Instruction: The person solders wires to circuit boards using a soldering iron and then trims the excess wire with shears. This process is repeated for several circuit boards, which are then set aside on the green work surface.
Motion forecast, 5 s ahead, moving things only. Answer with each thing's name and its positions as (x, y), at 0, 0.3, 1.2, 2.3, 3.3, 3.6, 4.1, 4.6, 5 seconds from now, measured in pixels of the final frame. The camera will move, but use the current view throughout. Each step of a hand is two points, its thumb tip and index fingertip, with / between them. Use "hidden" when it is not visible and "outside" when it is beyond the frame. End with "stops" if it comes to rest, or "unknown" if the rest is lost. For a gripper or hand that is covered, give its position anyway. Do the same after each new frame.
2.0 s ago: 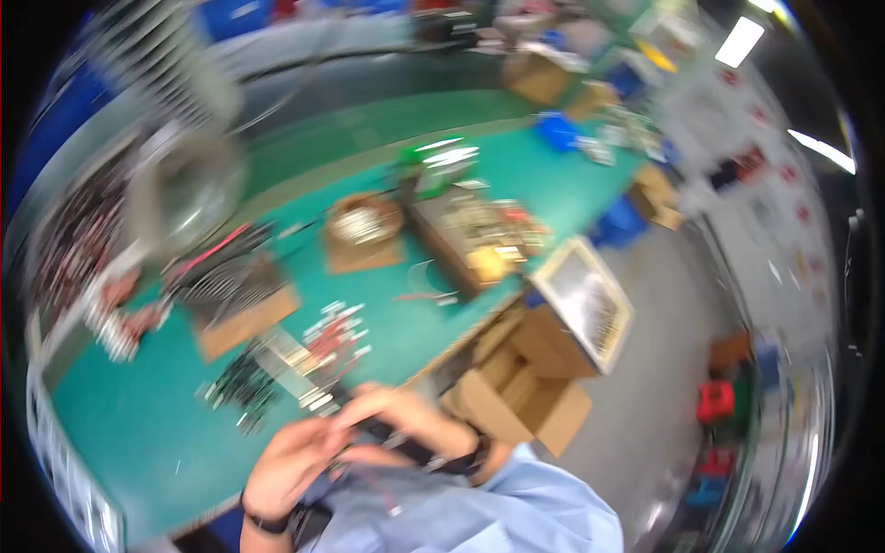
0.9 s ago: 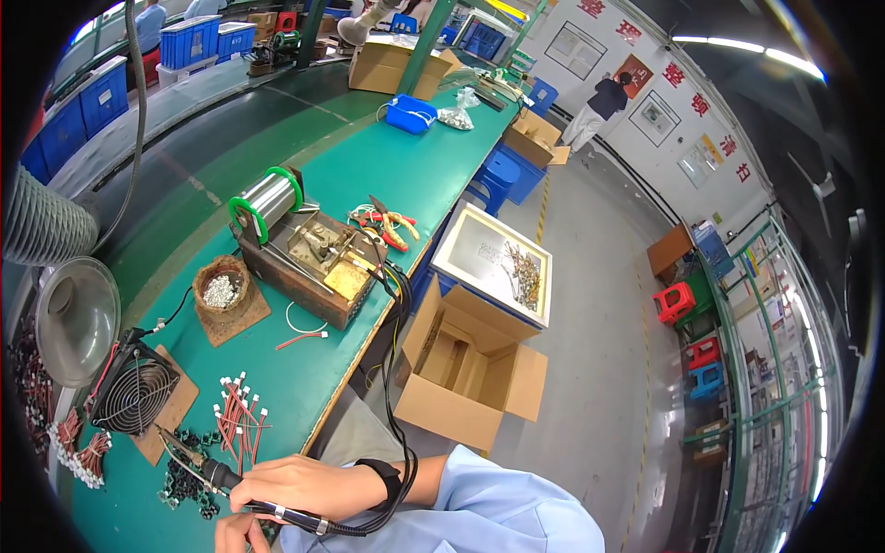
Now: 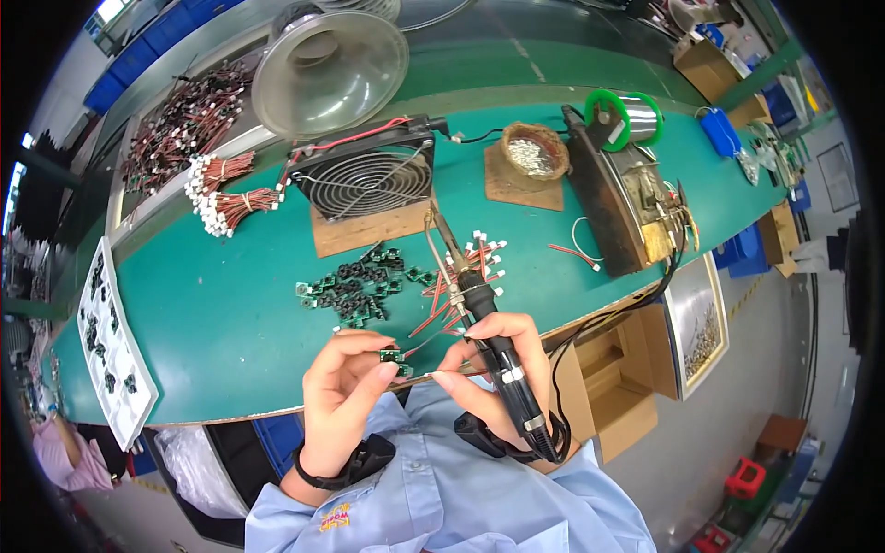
black soldering iron: (492, 336) (478, 335) (457, 350) (459, 344) (475, 398) (469, 408) stops
small green circuit board with wires: (396, 359) (391, 360) (396, 377) (400, 378) (347, 336) (353, 338) (361, 340) (357, 341) (352, 343)
left hand: (387, 370)/(380, 340) (383, 358)/(391, 334) (381, 369)/(393, 346) (385, 378)/(398, 356) (342, 341)/(337, 339) (347, 345)/(339, 343) (353, 348)/(343, 346) stops
right hand: (438, 380)/(468, 328) (430, 385)/(457, 334) (412, 405)/(437, 358) (417, 403)/(439, 351) (461, 440)/(473, 402) (463, 455)/(473, 415) stops

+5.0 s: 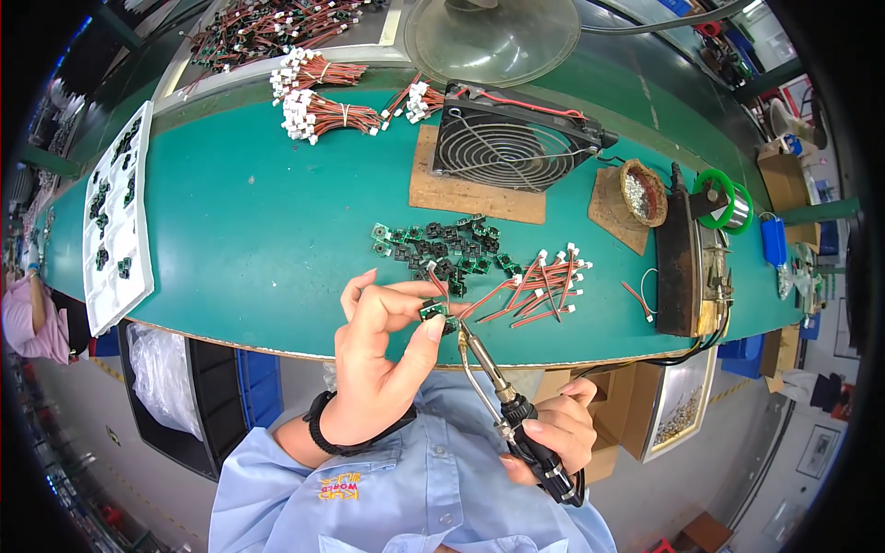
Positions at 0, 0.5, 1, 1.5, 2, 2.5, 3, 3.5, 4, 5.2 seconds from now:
black soldering iron: (519, 415) (522, 419) (523, 419) (633, 354) (628, 326) (590, 311) (616, 335) (562, 339) (563, 337) (539, 342)
small green circuit board with wires: (438, 317) (443, 319) (447, 319) (434, 320) (380, 319) (268, 276) (286, 262) (276, 252) stops
small green circuit board: hidden hidden hidden hidden hidden (415, 297) (415, 297) (415, 297) (413, 327) (460, 386)
left hand: (438, 320)/(420, 315) (438, 324)/(422, 315) (444, 325)/(432, 316) (421, 309)/(420, 317) (366, 317)/(372, 307) (256, 282)/(259, 277) (271, 270)/(264, 258) (398, 316)/(389, 287) (411, 335)/(408, 319) (443, 356)/(469, 369)
right hand: (496, 457)/(525, 421) (493, 453)/(525, 426) (497, 452)/(526, 429) (604, 353)/(644, 329) (604, 312)/(624, 296) (561, 311)/(576, 308) (556, 337)/(601, 331) (509, 355)/(551, 338) (511, 366)/(555, 332) (469, 402)/(522, 375)

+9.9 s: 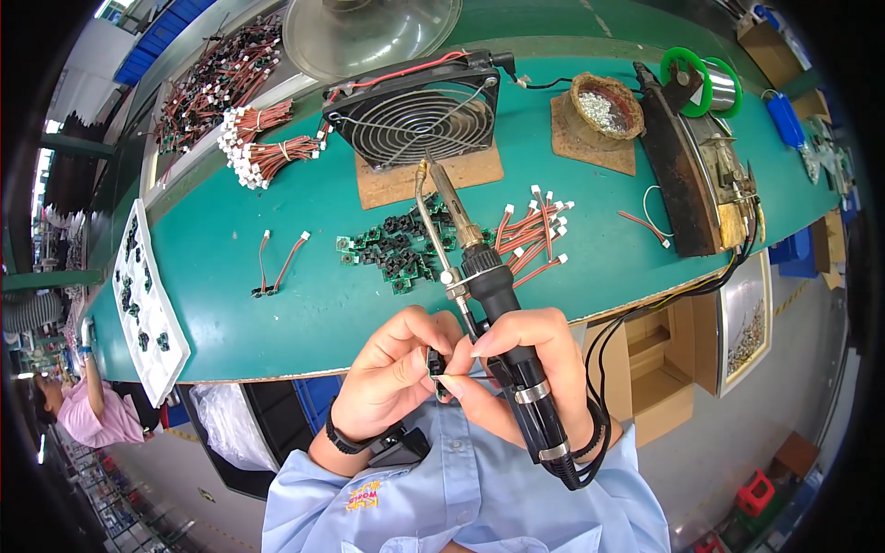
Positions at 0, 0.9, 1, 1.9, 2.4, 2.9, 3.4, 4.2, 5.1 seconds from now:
black soldering iron: (501, 310) (502, 308) (501, 308) (508, 301) (533, 294) (538, 293) (575, 341) (518, 384) (524, 383)
small green circuit board: (438, 372) (440, 372) (440, 372) (446, 363) (453, 367) (455, 368) (416, 313) (419, 306) (427, 305)
long red-black wire with white connector: hidden hidden hidden (462, 359) (477, 356) (492, 351) (464, 281) (455, 268) (458, 264)
left hand: (414, 350)/(439, 349) (415, 350)/(444, 350) (414, 350)/(443, 350) (427, 353)/(444, 340) (440, 359)/(441, 347) (436, 355)/(439, 349) (400, 307)/(395, 308) (409, 304)/(401, 302) (415, 302)/(413, 307)
right hand: (456, 386)/(481, 346) (456, 381)/(483, 341) (456, 381)/(483, 340) (462, 366)/(491, 319) (478, 356)/(513, 312) (484, 353)/(515, 313) (537, 393)/(595, 321) (506, 428)/(523, 388) (512, 425)/(529, 385)

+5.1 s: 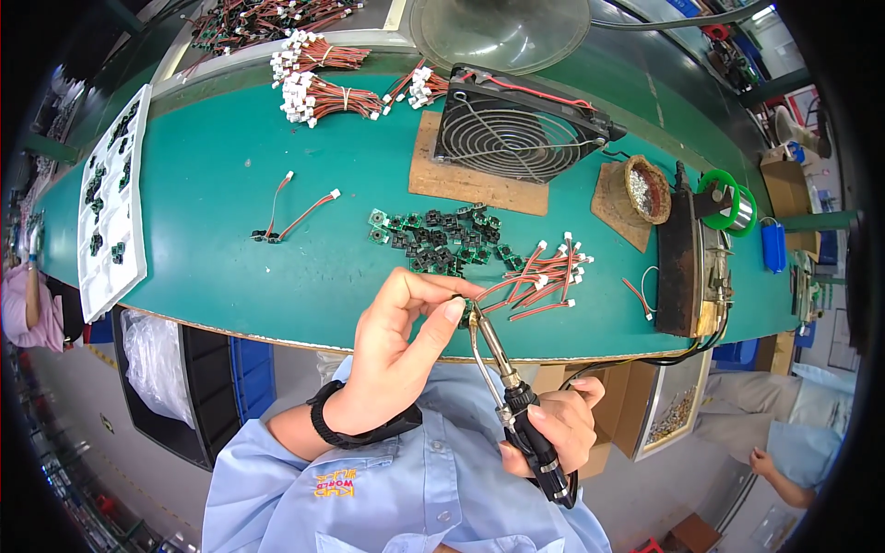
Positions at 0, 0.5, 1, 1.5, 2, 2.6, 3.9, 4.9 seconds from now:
black soldering iron: (521, 404) (517, 406) (516, 407) (620, 366) (619, 332) (543, 315) (545, 335) (565, 338)
small green circuit board: (466, 311) (466, 312) (466, 312) (448, 323) (434, 342) (380, 303) (475, 368) (476, 351)
long red-black wire with white connector: (509, 282) (509, 281) (512, 281) (513, 312) (503, 341) (427, 260) (487, 387) (515, 342)
short red-black wire with white connector: hidden hidden hidden hidden hidden hidden (502, 361) (524, 378)
left hand: (456, 305)/(449, 308) (454, 306)/(449, 306) (456, 307)/(449, 305) (432, 295)/(431, 308) (423, 312)/(419, 324) (364, 301)/(357, 291) (474, 365)/(475, 357) (466, 348)/(485, 323)
right hand: (497, 441)/(531, 406) (490, 440)/(520, 415) (488, 441)/(520, 416) (580, 394)/(626, 361) (594, 316)/(616, 298) (534, 339)/(532, 320) (502, 379)/(516, 361) (501, 381)/(561, 348)

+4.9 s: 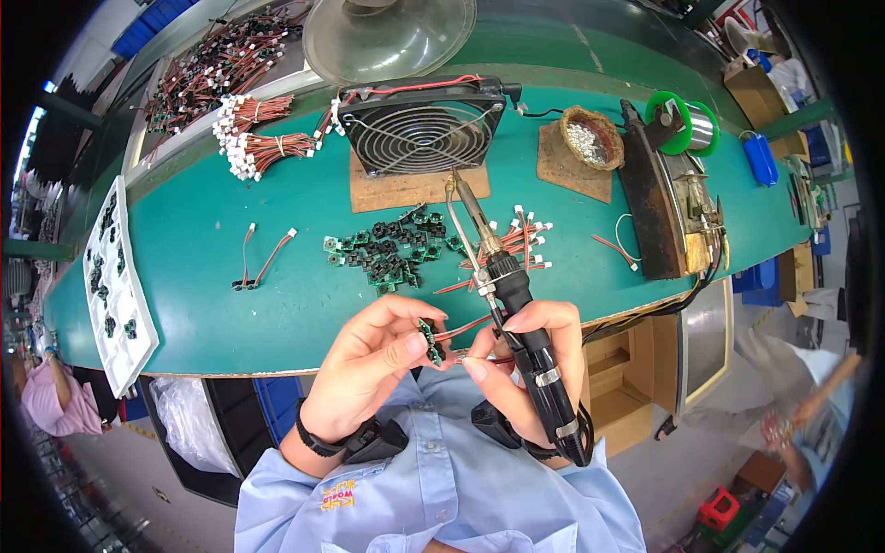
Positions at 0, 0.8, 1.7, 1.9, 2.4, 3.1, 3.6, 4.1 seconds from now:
black soldering iron: (519, 311) (490, 323) (489, 324) (490, 325) (488, 325) (490, 323) (492, 318) (508, 319)
long red-black wire with white connector: (467, 326) (458, 337) (456, 340) (458, 340) (509, 308) (511, 304) (513, 300) (467, 337)
short red-black wire with white connector: (484, 359) (465, 375) (471, 373) (473, 372) (472, 375) (472, 371) hidden hidden
left hand: (417, 342)/(436, 314) (405, 342)/(438, 319) (408, 350)/(433, 324) (407, 351)/(433, 327) (404, 353)/(433, 330) (408, 349)/(432, 318) (408, 347)/(436, 325) (423, 346)/(438, 332)
right hand: (465, 367)/(513, 322) (437, 382)/(480, 346) (445, 383)/(472, 339) (446, 382)/(476, 338) (444, 383)/(477, 340) (443, 375)/(479, 337) (446, 373)/(481, 331) (463, 366)/(494, 322)

